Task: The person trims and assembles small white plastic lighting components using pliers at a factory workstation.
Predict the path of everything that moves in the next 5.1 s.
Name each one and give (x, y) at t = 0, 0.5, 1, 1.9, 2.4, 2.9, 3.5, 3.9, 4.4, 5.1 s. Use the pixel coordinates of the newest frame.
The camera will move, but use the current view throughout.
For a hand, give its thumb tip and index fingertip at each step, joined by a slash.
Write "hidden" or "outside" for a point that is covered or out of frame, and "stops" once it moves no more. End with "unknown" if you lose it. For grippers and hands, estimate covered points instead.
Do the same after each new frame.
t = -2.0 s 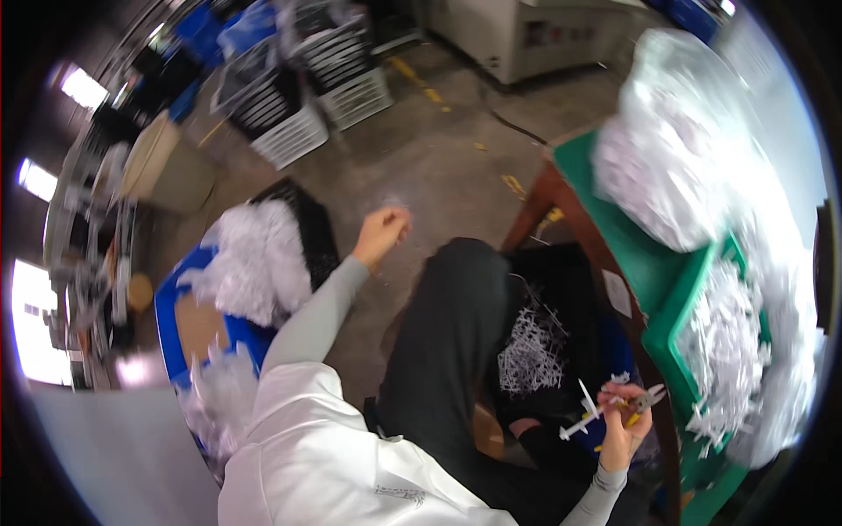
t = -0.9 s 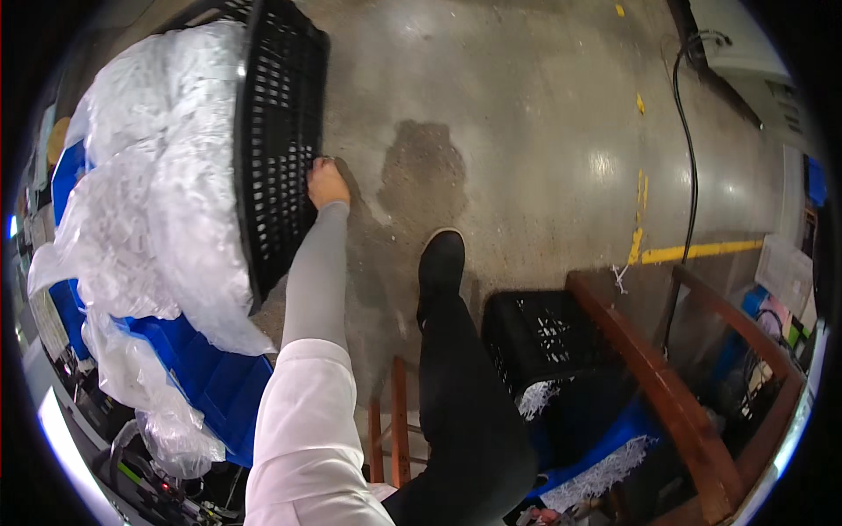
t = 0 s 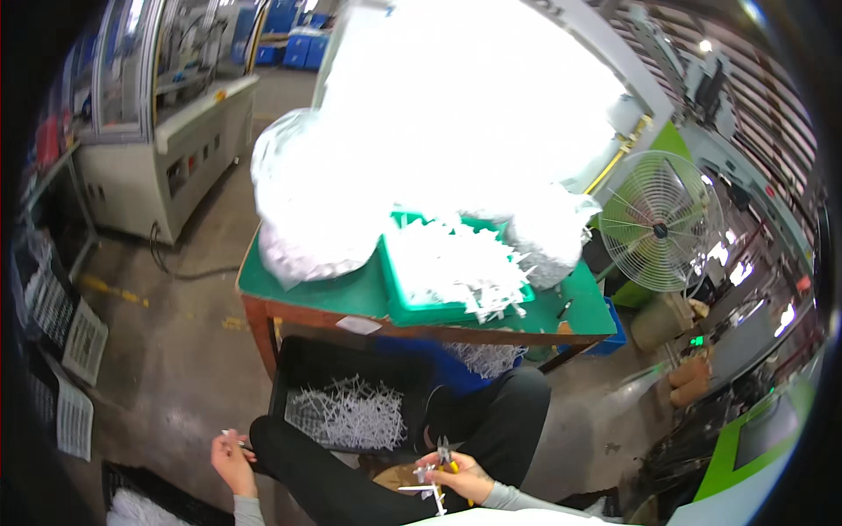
yellow-handled cutting pliers: (447, 459) (422, 464) (492, 410) (571, 263) (418, 323) (413, 349) (435, 337) (437, 337) (418, 338) (418, 329)
white plastic sprue with molded parts: (432, 488) (407, 486) (476, 440) (436, 314) (383, 276) (362, 287) (409, 281) (415, 282) (395, 284) (419, 299)
small white plastic piece: (225, 433) (454, 302) hidden hidden hidden hidden hidden hidden hidden hidden
left hand: (230, 432)/(235, 436) (441, 304)/(432, 301) (439, 293)/(425, 304) (417, 327)/(416, 317) (395, 324)/(391, 301) (374, 334)/(368, 316) (420, 336)/(393, 285) (425, 334)/(394, 287) (384, 299)/(382, 292) (398, 310)/(404, 309)
right hand: (426, 473)/(420, 462) (408, 468)/(402, 457) (475, 429)/(464, 412) (608, 256)/(573, 252) (426, 335)/(419, 328) (425, 362)/(422, 349) (436, 347)/(427, 334) (437, 345)/(428, 334) (419, 345)/(415, 339) (423, 338)/(415, 299)

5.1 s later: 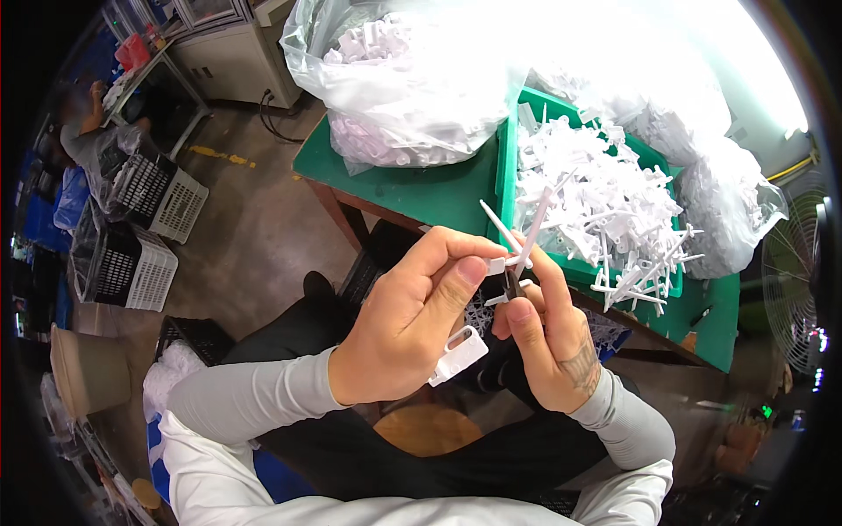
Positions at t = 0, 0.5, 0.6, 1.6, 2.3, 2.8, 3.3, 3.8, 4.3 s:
left hand: (477, 258)/(497, 252) (492, 275)/(502, 268) (493, 273)/(503, 269) outside outside/(518, 9) (534, 146)/(544, 144) (607, 292)/(627, 256) (586, 111)/(582, 103) (597, 149)/(585, 123)
right hand: (512, 306)/(527, 236) (513, 305)/(528, 247) (515, 304)/(529, 249) (465, 374)/(479, 359) (458, 381)/(464, 362) (469, 352)/(476, 339) (500, 327)/(505, 332) (516, 312)/(514, 316) (522, 280)/(508, 278)

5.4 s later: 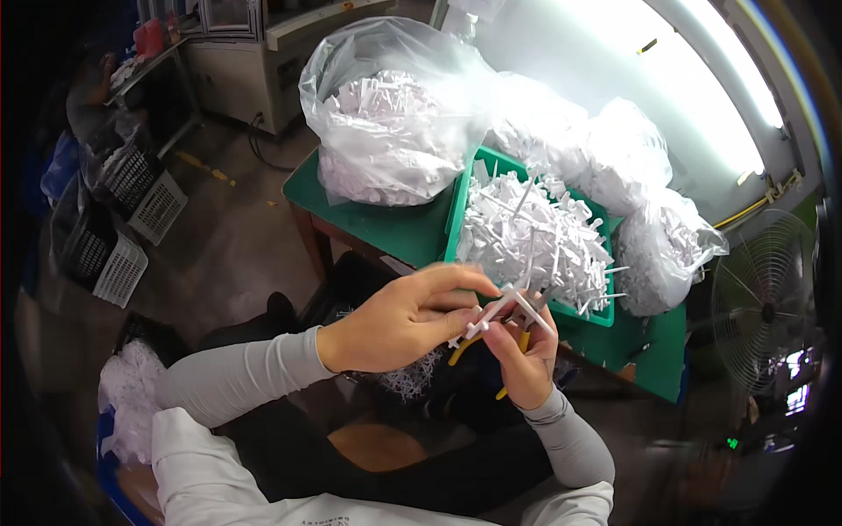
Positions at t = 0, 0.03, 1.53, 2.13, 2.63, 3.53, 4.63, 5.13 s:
yellow-handled cutting pliers: (518, 329) (514, 328) (454, 318) (452, 319) (468, 321) (458, 320) hidden hidden
white plastic sprue with molded parts: (504, 300) (497, 302) (454, 243) (451, 247) (456, 255) (468, 288) hidden hidden
left hand: (469, 321)/(486, 292) (466, 321)/(482, 291) (430, 303)/(441, 288) (418, 258)/(432, 266) (416, 267)/(420, 279) (430, 307)/(434, 312) (391, 114)/(392, 123) (440, 68)/(431, 65)
right hand: (484, 329)/(502, 306) (479, 332)/(496, 307) (455, 328)/(449, 318) (453, 327)/(452, 317) (461, 337)/(459, 305) (458, 329)/(465, 301) (439, 371)/(449, 359) (413, 385)/(425, 380)

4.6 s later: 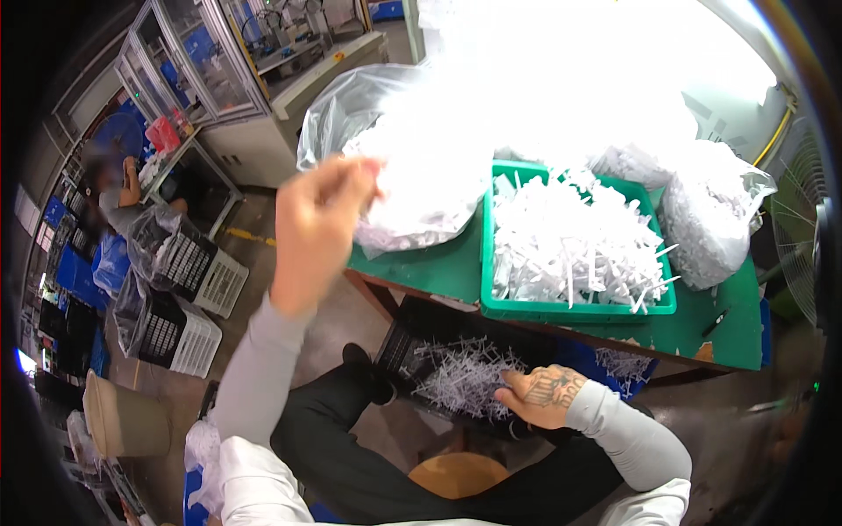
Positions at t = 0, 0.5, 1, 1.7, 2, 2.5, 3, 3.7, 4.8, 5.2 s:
yellow-handled cutting pliers: hidden hidden hidden (503, 318) (541, 312) (508, 341) (500, 340) (501, 335) (516, 335) (514, 341)
white plastic sprue with molded parts: hidden hidden hidden (500, 136) (465, 231) (479, 263) (476, 264) (480, 264) (499, 289) (501, 291)
left hand: (370, 167)/(380, 172) (428, 91)/(420, 90) (552, 98)/(549, 101) (502, 192)/(504, 166) (480, 309)/(489, 290) (476, 338)/(492, 317) (475, 337)/(488, 317) (451, 286)/(469, 287) (469, 329)/(487, 309) (471, 330)/(486, 313)
right hand: (501, 395)/(513, 379) (476, 412)/(491, 404) (491, 414)/(510, 411) (514, 340)/(498, 313) (546, 328)/(533, 287) (514, 354)/(502, 318) (507, 355)/(495, 324) (509, 350)/(507, 324) (519, 351)/(523, 300) (520, 349)/(525, 301)

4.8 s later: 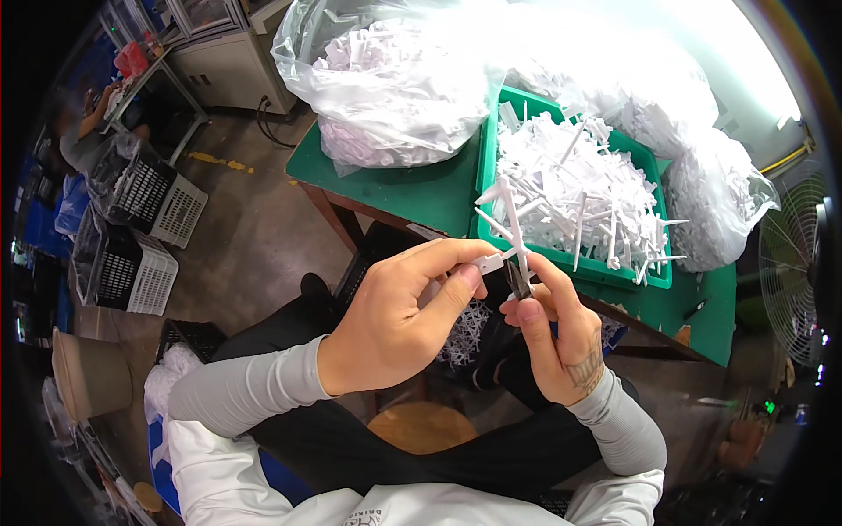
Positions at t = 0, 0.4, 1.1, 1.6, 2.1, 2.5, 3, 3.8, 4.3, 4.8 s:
yellow-handled cutting pliers: (520, 285) (516, 292) (518, 292) (505, 292) hidden hidden hidden hidden (596, 243) (562, 269)
white plastic sprue with molded parts: (513, 229) (512, 231) (507, 240) (504, 254) hidden hidden hidden hidden hidden hidden
white plastic sprue with molded parts: hidden hidden hidden hidden hidden hidden (586, 190) (593, 74) (543, 136) (520, 258)
left hand: (472, 273)/(493, 250) (472, 274)/(489, 255) (471, 284)/(483, 266) (461, 280)/(474, 265) outside outside (570, 145)/(570, 139) (533, 32)/(533, 32) (555, 102)/(562, 86) (506, 290)/(520, 242)
right hand: (520, 305)/(533, 246) (521, 302)/(536, 247) (517, 305)/(528, 269) (512, 302)/(521, 275) (451, 361)/(451, 331) (459, 353)/(462, 325) (465, 360)/(477, 349) (472, 314)/(473, 306) (596, 232)/(566, 237) (548, 262)/(547, 256)

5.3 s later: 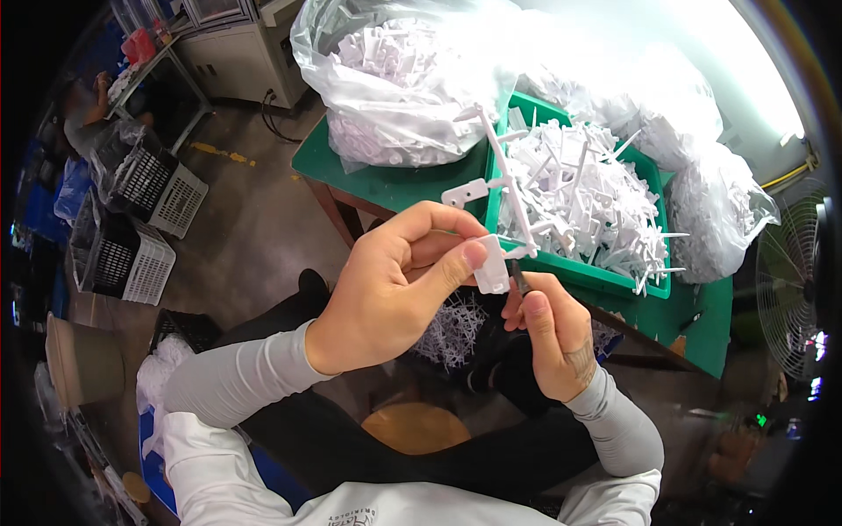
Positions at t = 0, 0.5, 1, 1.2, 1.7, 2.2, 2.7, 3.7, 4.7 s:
yellow-handled cutting pliers: (521, 283) (520, 290) (520, 291) (518, 291) (491, 304) (520, 294) (514, 295) (516, 294) hidden
white plastic sprue with molded parts: (508, 184) (514, 192) (512, 197) (511, 200) (493, 206) (528, 248) (529, 247) (530, 260) hidden
left hand: (474, 246)/(478, 230) (485, 257)/(486, 242) (486, 267)/(487, 251) (487, 265)/(486, 251) (450, 212)/(465, 215) (488, 257)/(502, 259) (488, 257)/(505, 260) (495, 270)/(502, 275) outside
right hand: (533, 292)/(511, 286) (527, 296)/(509, 293) (530, 298)/(510, 301) (525, 300)/(510, 294) (493, 313)/(494, 310) (528, 307)/(530, 252) (522, 306)/(518, 261) (518, 308)/(516, 269) (441, 365)/(447, 343)

